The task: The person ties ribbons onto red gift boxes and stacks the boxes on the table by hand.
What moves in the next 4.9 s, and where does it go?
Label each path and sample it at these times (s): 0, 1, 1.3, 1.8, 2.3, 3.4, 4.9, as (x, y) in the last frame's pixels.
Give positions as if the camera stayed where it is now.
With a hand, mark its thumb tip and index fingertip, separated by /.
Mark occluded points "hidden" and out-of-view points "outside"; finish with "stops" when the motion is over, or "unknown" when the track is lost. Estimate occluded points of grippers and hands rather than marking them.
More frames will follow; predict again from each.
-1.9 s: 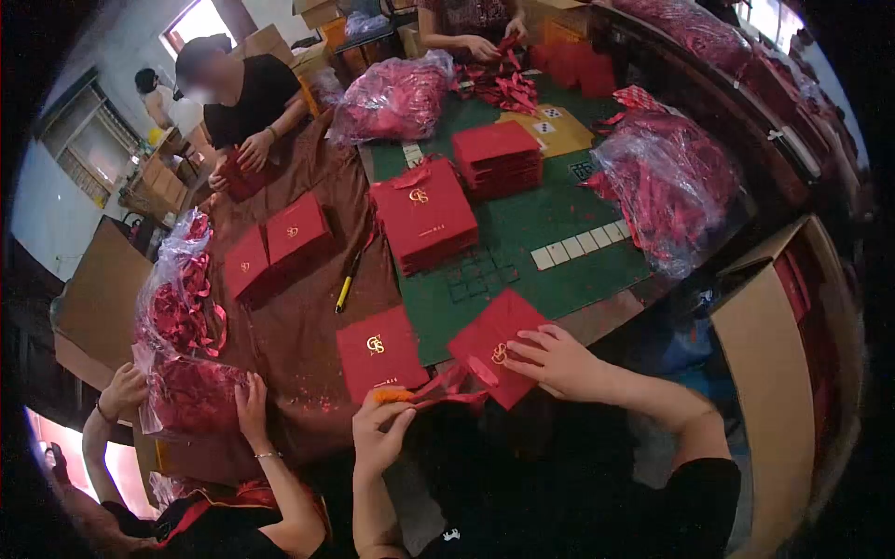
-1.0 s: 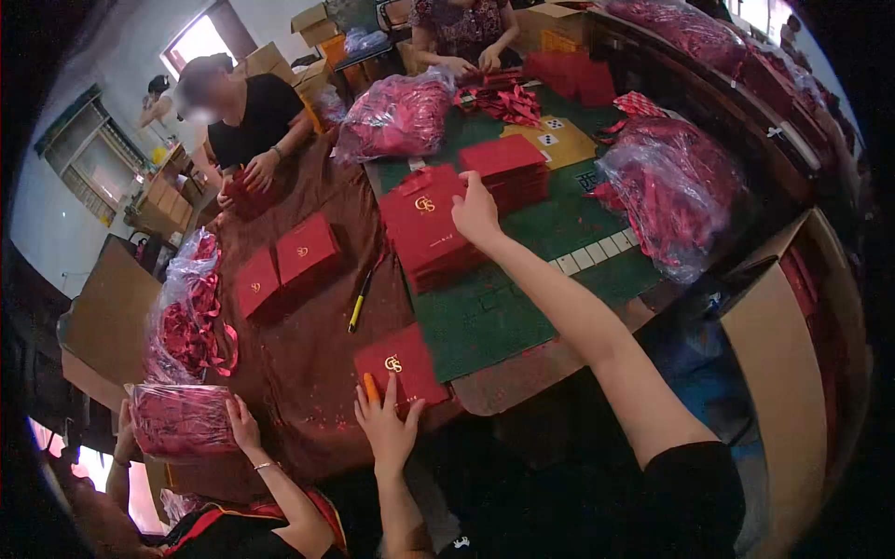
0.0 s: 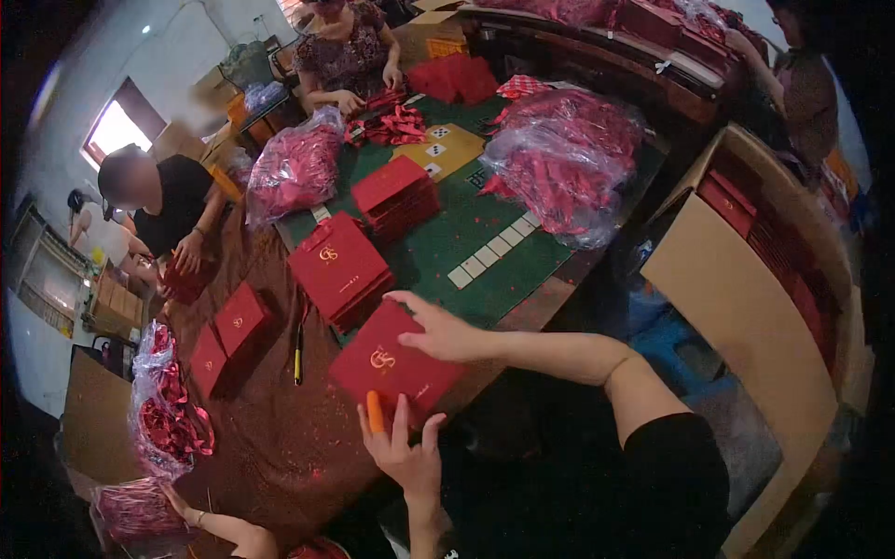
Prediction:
red gift bag with gold logo: (396, 363) (444, 363) (435, 369) (437, 363) (434, 364) (436, 361) (442, 351)
red satin ribbon: hidden hidden hidden (462, 281) (416, 367) (430, 378) (404, 363)
left hand: (430, 414)/(402, 399) (422, 354)/(393, 343) (405, 361)/(389, 359) (402, 366)/(396, 362) (403, 366)/(391, 356) (407, 366)/(392, 353) (351, 393)/(349, 388)
right hand: (399, 341)/(388, 297) (463, 190)/(463, 185) (436, 164)/(439, 160) (507, 180)/(492, 166) (408, 367)/(408, 357) (412, 362)/(418, 358) (414, 372)/(434, 351)

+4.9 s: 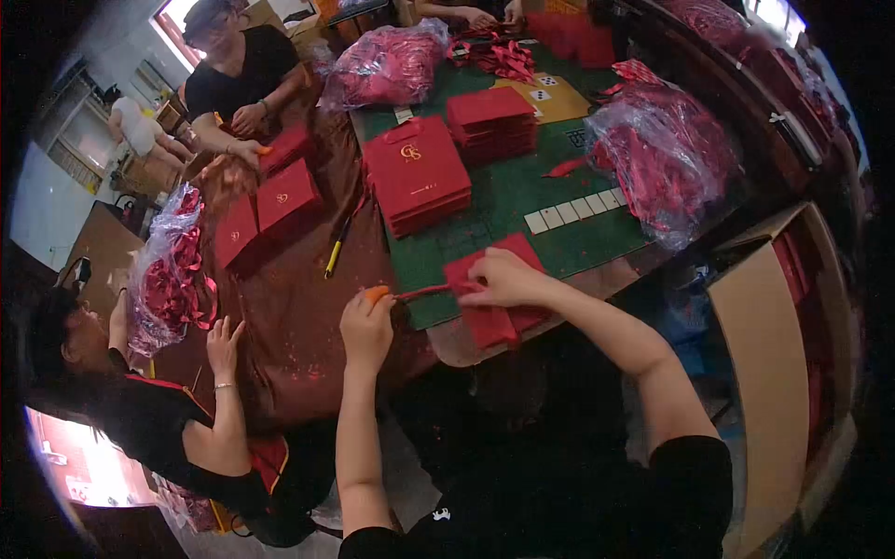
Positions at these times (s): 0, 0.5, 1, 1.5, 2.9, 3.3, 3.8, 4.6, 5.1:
red satin ribbon: (454, 288) (480, 288) (494, 296) (501, 308) (488, 290) (483, 287) (471, 299) (454, 314) (419, 321)
left hand: (388, 303)/(387, 297) (480, 306)/(462, 274) (479, 309)/(463, 279) (479, 308)/(464, 277) (469, 333)/(471, 323) (467, 327)/(471, 322) (420, 335)/(415, 328) (405, 348)/(405, 343) (398, 338)/(398, 335)
right hand: (462, 301)/(489, 287) (477, 293)/(488, 288) (549, 327)/(557, 342) (549, 351)/(541, 366) (488, 323)/(495, 322) (479, 326)/(488, 320) (501, 280)/(523, 305) (518, 345)/(505, 301) (505, 243)/(510, 219)

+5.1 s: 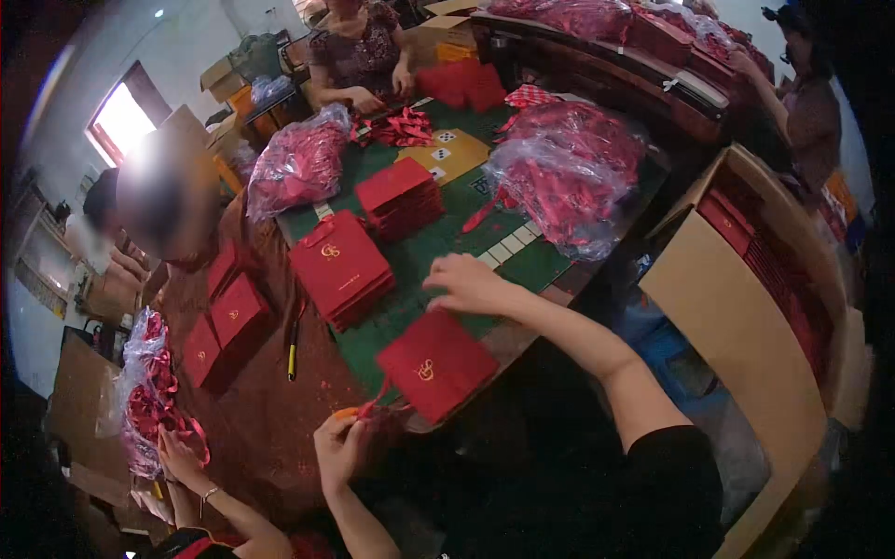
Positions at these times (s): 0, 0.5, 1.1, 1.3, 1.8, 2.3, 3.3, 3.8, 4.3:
red gift bag with gold logo: (436, 365) (415, 361) stops
red satin ribbon: (375, 401) (367, 393) (341, 381) stops
red satin ribbon: (478, 217) (494, 209) (436, 306) (420, 351) (433, 360) (440, 363) (424, 396) (424, 396) (456, 402)
left hand: (361, 420)/(361, 418) (342, 415)/(341, 412) (335, 411)/(334, 411) (350, 405)/(346, 402) (355, 411)/(349, 409) (358, 417)/(347, 412) (264, 454)/(271, 454) (275, 440)/(284, 444) (369, 377)/(335, 369)
right hand: (431, 312)/(430, 287) (468, 238)/(468, 235) (418, 285)/(413, 285) (414, 323)/(417, 320) (417, 332)/(419, 330) (423, 340)/(423, 338) (342, 483)/(310, 452) (326, 472)/(291, 440) (457, 362)/(448, 345)

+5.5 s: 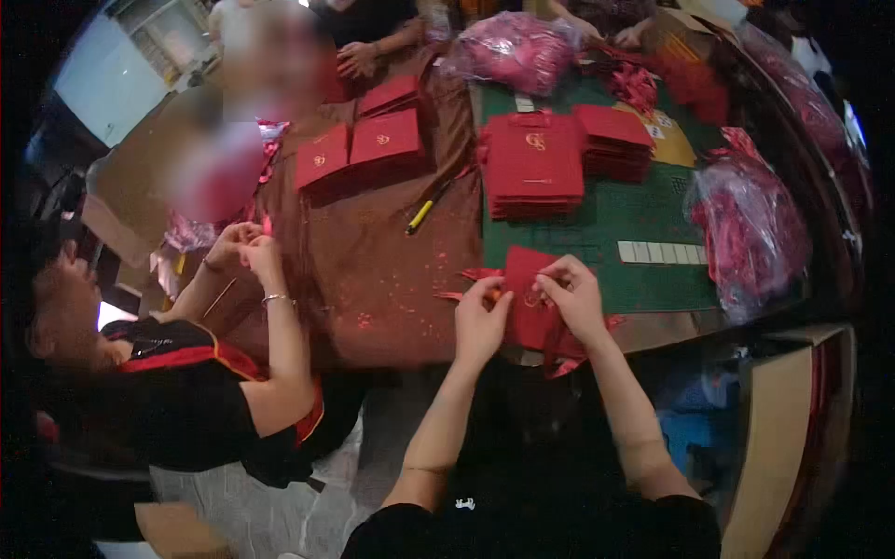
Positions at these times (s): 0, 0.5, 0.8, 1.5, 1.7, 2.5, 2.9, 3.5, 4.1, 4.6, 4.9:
red gift bag with gold logo: (538, 299) (543, 308) (542, 309) (555, 307) (559, 307) (572, 313) (569, 313) (568, 313) (566, 309) (570, 293) (570, 293)
red satin ribbon: (562, 347) (563, 361) (560, 362) (551, 335) (551, 324) (559, 325) (558, 318) (522, 292) (541, 294) (554, 297) (554, 297)
left hand: (509, 295)/(499, 282) (510, 300)/(503, 279) (511, 297)/(500, 276) (521, 298)/(512, 272) (532, 302)/(524, 278) (526, 295)/(534, 281) (524, 293)/(523, 292) (464, 283)/(466, 275) (450, 276)/(437, 247) (373, 272)/(362, 257) (373, 276)/(366, 266)
right hand: (540, 278)/(544, 276) (533, 288)/(534, 285) (527, 292)/(529, 290) (529, 285)/(535, 284) (531, 284)/(535, 285) (544, 285)/(550, 287) (547, 301)/(553, 295) (543, 308)/(553, 302) (542, 295)/(553, 291) (415, 331)/(393, 284) (410, 327)/(387, 276)

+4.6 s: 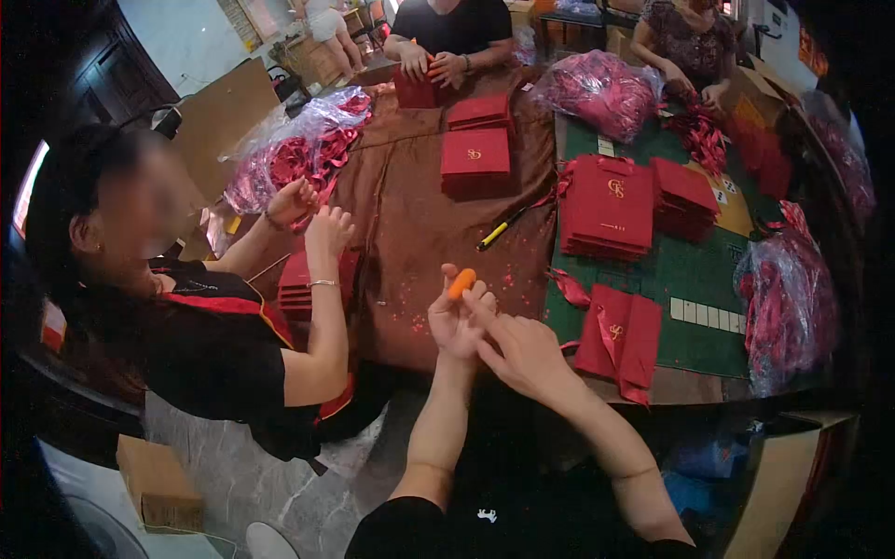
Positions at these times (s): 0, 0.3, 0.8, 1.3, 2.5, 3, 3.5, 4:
red gift bag with gold logo: (620, 337) (620, 337) (620, 337) (626, 335) (627, 335) (627, 337) (626, 336) (633, 366)
red satin ribbon: (607, 340) (607, 340) (607, 340) (609, 333) (606, 330) (602, 330) (597, 327) (620, 354)
left hand: (451, 280)/(445, 264) (451, 285)/(448, 273) (496, 277)/(499, 270) (595, 337)/(603, 304) (578, 349)/(580, 340) (579, 350)/(584, 342) (578, 355)/(587, 346) (585, 383)/(591, 378)
right hand: (479, 344)/(471, 296) (474, 339)/(466, 288) (565, 387)/(574, 347) (613, 368)/(621, 354) (599, 351)/(603, 339) (594, 353)/(601, 340) (589, 350)/(590, 341) (635, 397)/(629, 381)

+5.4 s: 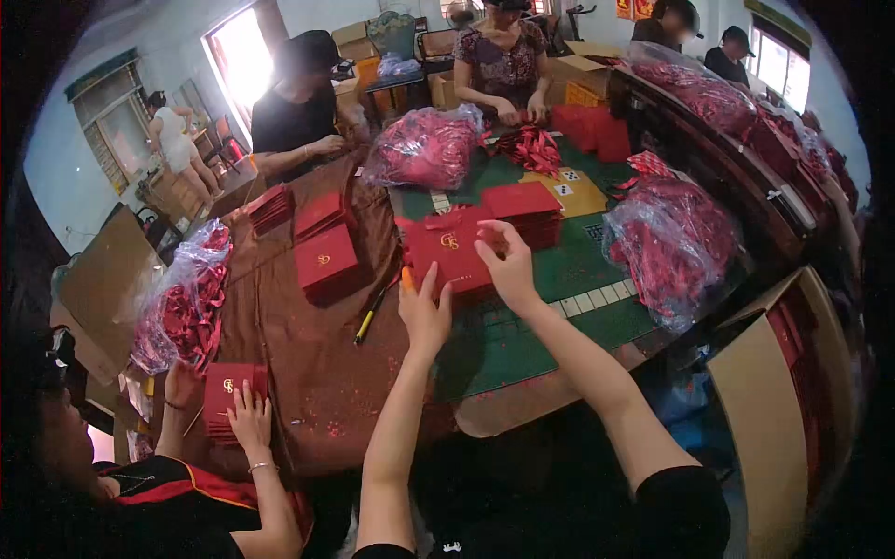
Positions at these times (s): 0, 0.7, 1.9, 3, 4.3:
red gift bag with gold logo: (453, 252) (459, 254) (427, 263) (447, 250) hidden
stack of red gift bags: (456, 266) (456, 266) (456, 266) (447, 262) (499, 345)
left hand: (447, 286)/(430, 261) (451, 294)/(433, 267) (334, 364)/(340, 340) (434, 283)/(419, 257) (496, 374)/(459, 311)
right hand: (481, 244)/(488, 220) (561, 320)/(564, 314) (388, 401)/(360, 368) (460, 249)/(466, 226) (542, 353)/(523, 307)

